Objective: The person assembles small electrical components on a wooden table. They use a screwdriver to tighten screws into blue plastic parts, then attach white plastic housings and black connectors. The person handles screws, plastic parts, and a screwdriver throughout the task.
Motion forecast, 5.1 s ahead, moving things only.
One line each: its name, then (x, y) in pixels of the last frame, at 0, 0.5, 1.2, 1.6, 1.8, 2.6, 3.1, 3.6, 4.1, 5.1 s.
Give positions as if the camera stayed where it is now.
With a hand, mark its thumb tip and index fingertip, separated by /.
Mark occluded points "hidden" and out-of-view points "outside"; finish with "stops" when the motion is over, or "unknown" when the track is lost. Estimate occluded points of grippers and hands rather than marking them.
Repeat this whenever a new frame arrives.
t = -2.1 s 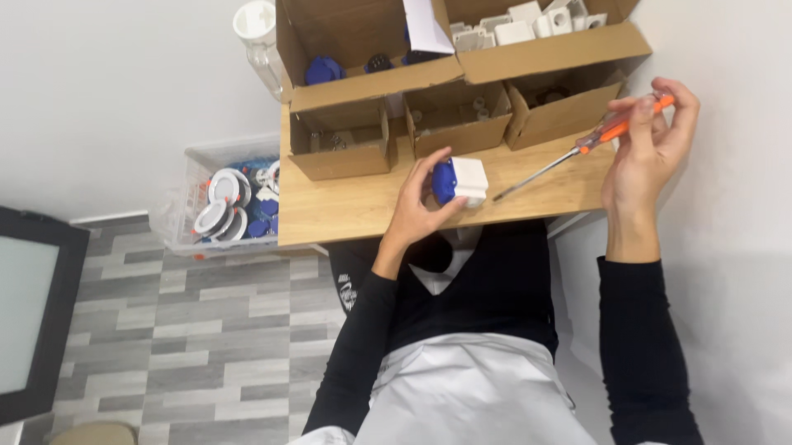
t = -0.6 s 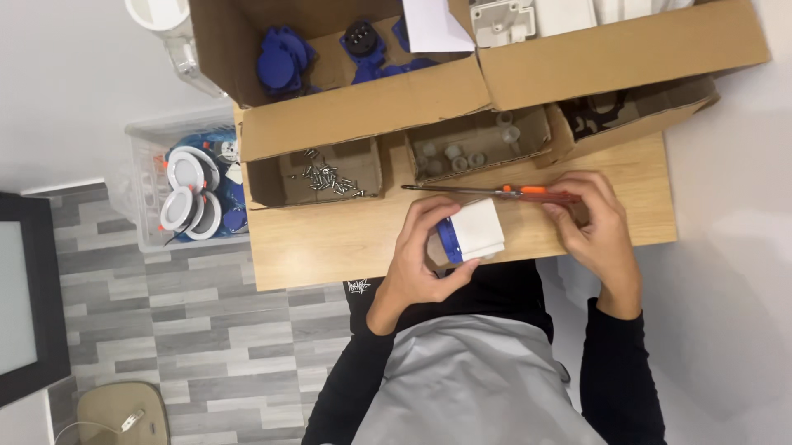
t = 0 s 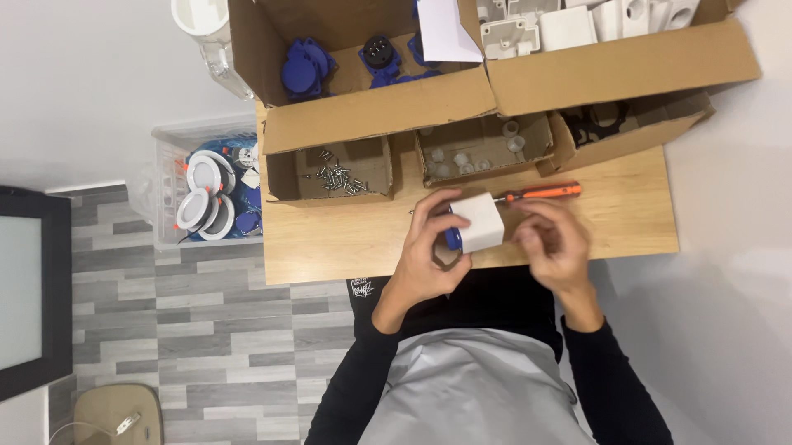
assembled blue and white socket: (473, 224) (485, 227) (483, 226) (482, 230) (481, 229) (489, 228) (485, 225) (479, 225) stops
left hand: (468, 251)/(467, 219) (502, 263)/(476, 191) (488, 249)/(482, 218) (491, 252)/(486, 198) (490, 257)/(488, 210) (487, 254)/(489, 208) (483, 254)/(470, 192) (481, 245)/(476, 211) (486, 250)/(469, 197) (472, 244)/(463, 194)
right hand: (526, 226)/(525, 205) (496, 254)/(501, 211) (485, 255)/(498, 200) (486, 256)/(491, 226) (484, 277)/(491, 195) (513, 259)/(504, 195) (497, 257)/(496, 216) (501, 248)/(491, 199) (491, 260)/(486, 206) (495, 259)/(491, 195)

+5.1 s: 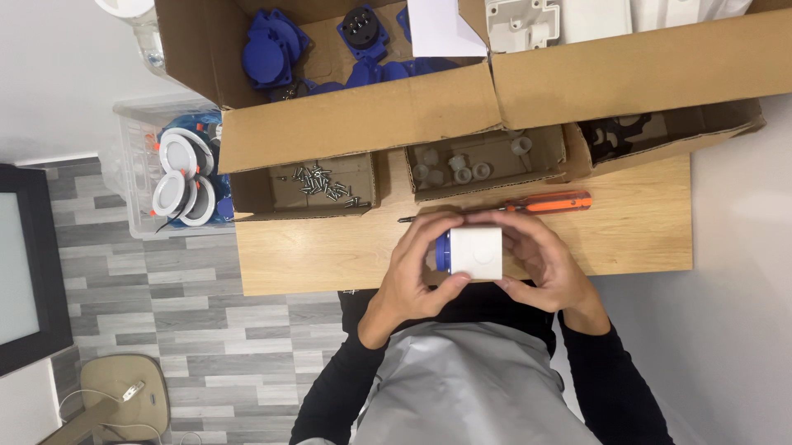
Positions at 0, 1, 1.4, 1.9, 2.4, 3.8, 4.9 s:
assembled blue and white socket: (470, 252) (473, 245) (470, 260) (369, 323) (154, 214) hidden hidden
left hand: (467, 277)/(459, 216) (479, 273)/(464, 217) (468, 273)/(465, 238) (380, 354)/(358, 292) (123, 218)/(144, 204) (197, 89)/(168, 57) (301, 42)/(271, 15)
right hand: (493, 283)/(491, 212) (508, 289)/(496, 212) (511, 283)/(478, 218) (529, 268)/(503, 202) (519, 259)/(499, 209) (493, 270)/(479, 238) (490, 278)/(478, 252)

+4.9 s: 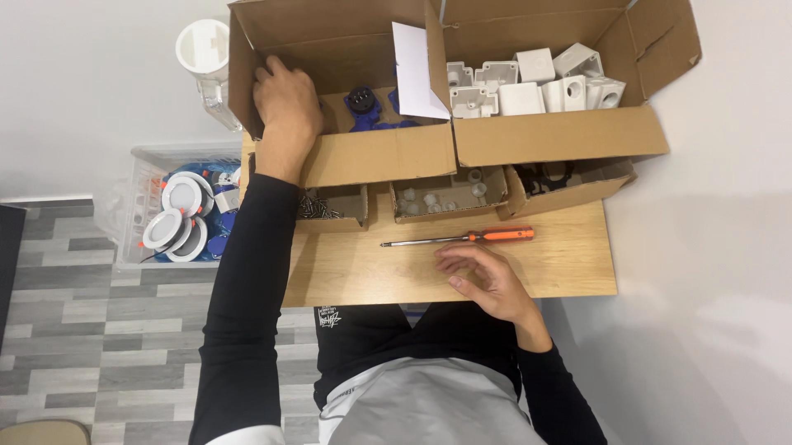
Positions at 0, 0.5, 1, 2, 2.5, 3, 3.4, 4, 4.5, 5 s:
blue socket with black connector: hidden (356, 162) (417, 271) (426, 268) (426, 266) stops
black rubber gasket: hidden hidden hidden hidden (542, 177) (555, 218) (429, 261) stops
left hand: (310, 103)/(291, 82) (369, 197)/(362, 116) (435, 290)/(414, 287) (440, 287)/(431, 249) (437, 289)/(429, 249) (436, 293)/(422, 254) (422, 276)/(421, 259) (418, 269)/(424, 272) stops
right hand: (451, 278)/(442, 257) (456, 276)/(443, 257) (548, 187)/(552, 178) (552, 181)/(561, 180) (558, 186)/(560, 184) (578, 213)/(582, 206) (447, 266)/(443, 264) stops

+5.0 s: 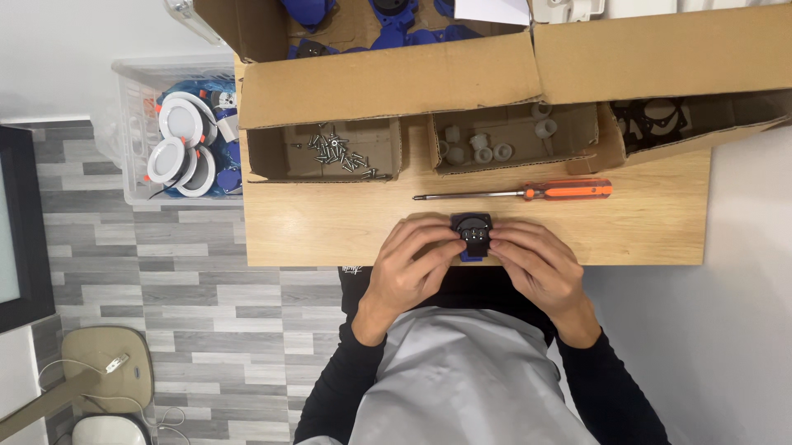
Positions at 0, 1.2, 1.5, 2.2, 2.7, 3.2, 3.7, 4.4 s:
blue socket with black connector: (471, 235) (472, 239) (472, 240) (464, 242) (466, 249) (474, 256) (477, 255) (488, 245)
black rubber gasket: (471, 235) (472, 240) (472, 241) (464, 244) (466, 251) (475, 259) (478, 258) (489, 246)
left hand: (457, 243)/(468, 246) (454, 254)/(459, 256) (459, 262)/(458, 261) (460, 272)/(456, 213) (465, 272)/(461, 232) (466, 266)/(465, 237) (467, 250)/(467, 245) (487, 266)/(510, 226)
right hand: (490, 240)/(487, 242) (490, 247)/(486, 252) (490, 249)/(484, 254) (485, 222)/(479, 215) (481, 233)/(481, 231) (487, 236)/(488, 234) (495, 241)/(495, 237) (513, 230)/(513, 221)

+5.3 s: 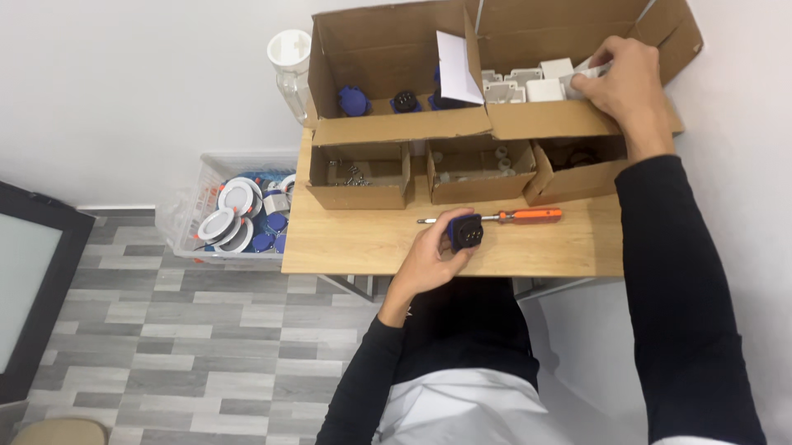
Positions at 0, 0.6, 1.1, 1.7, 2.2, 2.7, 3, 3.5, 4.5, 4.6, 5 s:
blue socket with black connector: (465, 232) (461, 225) (448, 217) (436, 237) (441, 242) (452, 251) (453, 254) (455, 260) (440, 253) (435, 247) (465, 229)
black rubber gasket: (467, 232) (463, 226) (450, 218) (437, 238) (442, 243) (452, 253) (453, 256) (456, 262) (442, 253) (437, 248) hidden
white plastic housing: (582, 83) (582, 166) (500, 236) (472, 243) (472, 240) (471, 228) stops
left hand: (473, 248)/(474, 214) (468, 248)/(467, 203) (440, 228)/(445, 194) (419, 247)/(426, 208) (430, 264)/(429, 211) (450, 276)/(431, 234) (455, 277)/(438, 239) (457, 280)/(440, 245) (436, 274)/(423, 230) (434, 268)/(417, 219) (473, 253)/(472, 219)
right hand: (575, 78)/(594, 70) (603, 174)/(589, 145) (488, 259)/(515, 213) (474, 265)/(483, 228) (470, 265)/(479, 227) (478, 249)/(482, 232) (475, 247)/(479, 239) (479, 247)/(481, 244) (485, 247)/(488, 230) (509, 243)/(507, 230) (498, 237)/(498, 223)

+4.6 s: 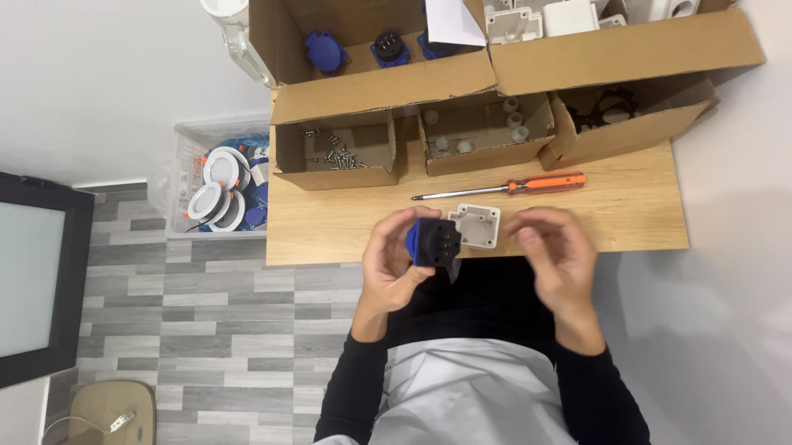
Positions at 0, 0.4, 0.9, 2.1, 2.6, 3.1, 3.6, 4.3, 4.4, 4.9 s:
blue socket with black connector: (433, 242) (468, 221) (477, 222) (474, 221) (467, 232) (462, 231) (455, 227) (450, 230) (451, 230) (455, 221)
white plastic housing: (474, 226) (474, 226) (481, 224) (474, 223) (465, 236) (461, 238) (452, 236) (447, 234) (448, 234) (453, 225)
small white threaded plug: hidden hidden hidden hidden hidden hidden (444, 122) (510, 230) (510, 238) (495, 239)
left hand: (433, 267)/(410, 209) (479, 249)/(476, 209) (489, 249)/(489, 220) (469, 239)/(486, 223) (459, 264)/(480, 224) (466, 264)/(464, 226) (474, 267)/(457, 224) (471, 261)/(455, 224) (470, 263)/(458, 225) (468, 250)/(457, 218)
right hand: (524, 229)/(523, 212) (511, 217)/(511, 199) (510, 218)/(509, 208) (500, 184)/(497, 169) (423, 122)/(442, 129) (447, 134)/(450, 114) (445, 133)/(432, 124) (507, 241)/(511, 218) (507, 250)/(513, 229) (494, 248)/(504, 228)

